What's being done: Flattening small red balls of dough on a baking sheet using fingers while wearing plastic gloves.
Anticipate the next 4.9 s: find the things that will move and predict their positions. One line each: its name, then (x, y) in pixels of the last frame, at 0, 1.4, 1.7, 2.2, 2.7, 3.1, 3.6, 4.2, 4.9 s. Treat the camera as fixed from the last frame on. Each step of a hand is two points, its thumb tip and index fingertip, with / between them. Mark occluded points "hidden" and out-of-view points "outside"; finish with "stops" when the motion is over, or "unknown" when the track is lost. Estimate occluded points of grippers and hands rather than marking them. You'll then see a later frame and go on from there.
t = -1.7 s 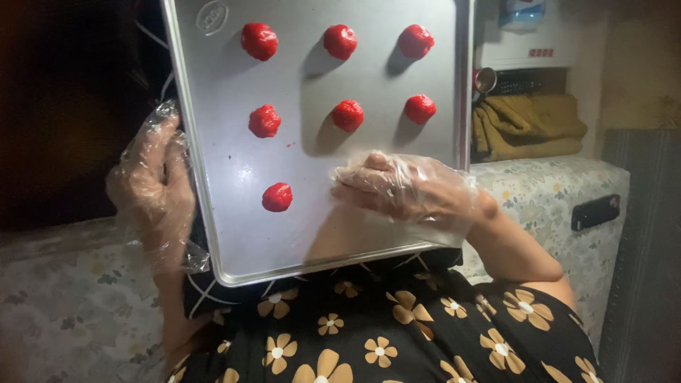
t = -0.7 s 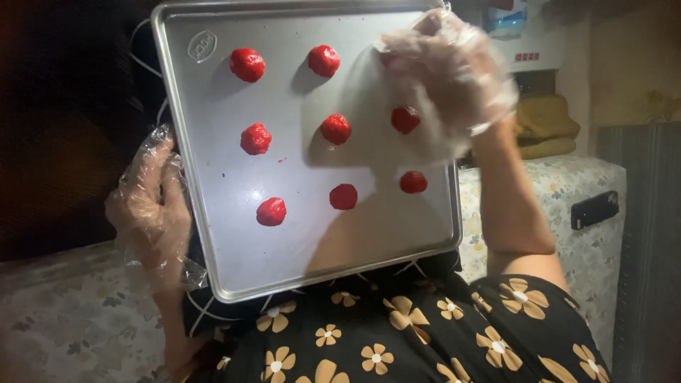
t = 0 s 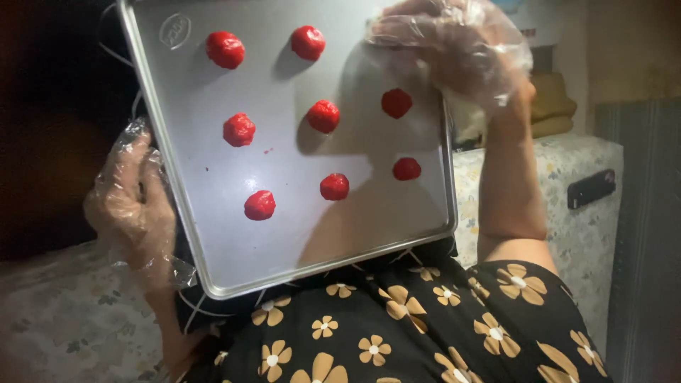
right hand: (471, 65)/(465, 37) (388, 44)/(388, 28) (393, 54)/(389, 47) (399, 58)/(384, 48) (397, 43)/(404, 13) (410, 44)/(413, 30) (422, 46)/(412, 13) (409, 178)/(409, 136) (479, 193)/(473, 192)

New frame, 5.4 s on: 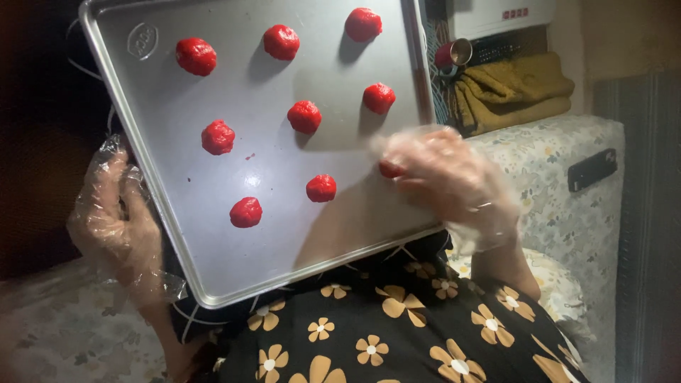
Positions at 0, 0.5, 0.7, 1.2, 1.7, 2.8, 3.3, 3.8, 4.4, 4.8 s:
right hand: (405, 185)/(395, 153) (433, 32)/(387, 3) (422, 30)/(422, 1) (367, 40)/(369, 18) (399, 12)/(374, 4) (384, 53)/(379, 9) (368, 69)/(361, 29) (394, 69)/(380, 32) (356, 57)/(350, 32) (392, 22)/(374, 5)

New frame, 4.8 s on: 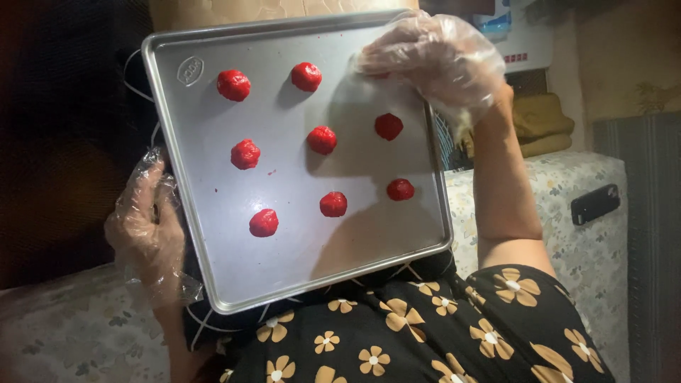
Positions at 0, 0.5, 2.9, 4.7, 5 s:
right hand: (403, 59)/(388, 45) (391, 72)/(380, 40) (353, 61)/(350, 55) (406, 126)/(409, 114) (393, 198)/(389, 182)

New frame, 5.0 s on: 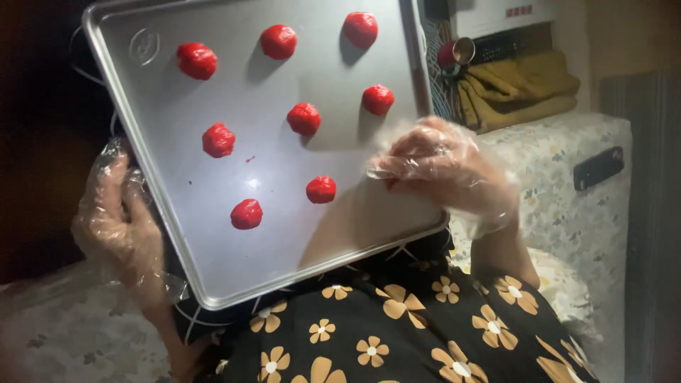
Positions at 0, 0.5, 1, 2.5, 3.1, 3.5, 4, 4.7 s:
right hand: (386, 180)/(380, 163) (398, 181)/(388, 165) (378, 73)/(399, 59) (340, 13)/(340, 17) (448, 162)/(431, 147) (417, 185)/(392, 174) (442, 155)/(409, 150) (410, 179)/(403, 149)

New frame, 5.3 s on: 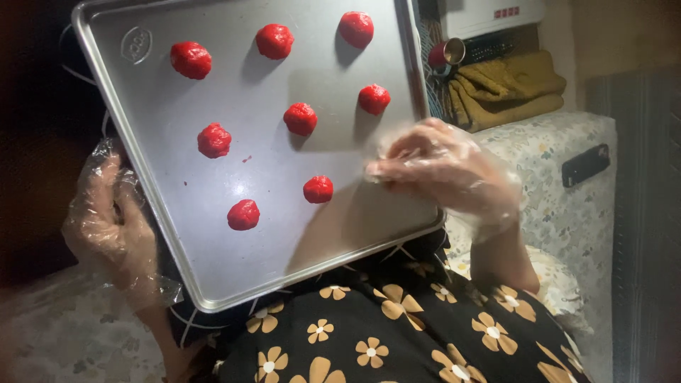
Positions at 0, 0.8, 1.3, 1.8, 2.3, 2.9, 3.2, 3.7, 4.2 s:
right hand: (395, 180)/(377, 167) (402, 182)/(386, 171) (392, 183)/(396, 144) (400, 196)/(375, 171) (399, 193)/(398, 167) (389, 183)/(378, 169) (397, 193)/(398, 155) (404, 166)/(416, 159) (400, 184)/(419, 136)

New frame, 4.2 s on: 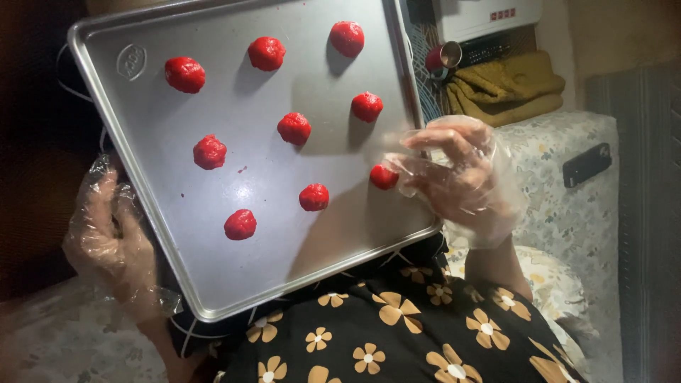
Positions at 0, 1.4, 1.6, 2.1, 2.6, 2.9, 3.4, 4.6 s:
right hand: (391, 190)/(408, 141) (381, 77)/(374, 86) (378, 87)/(375, 92) (378, 136)/(397, 91) (371, 103)/(386, 83) (368, 113)/(365, 95) (384, 77)/(379, 70) (366, 119)/(360, 93)

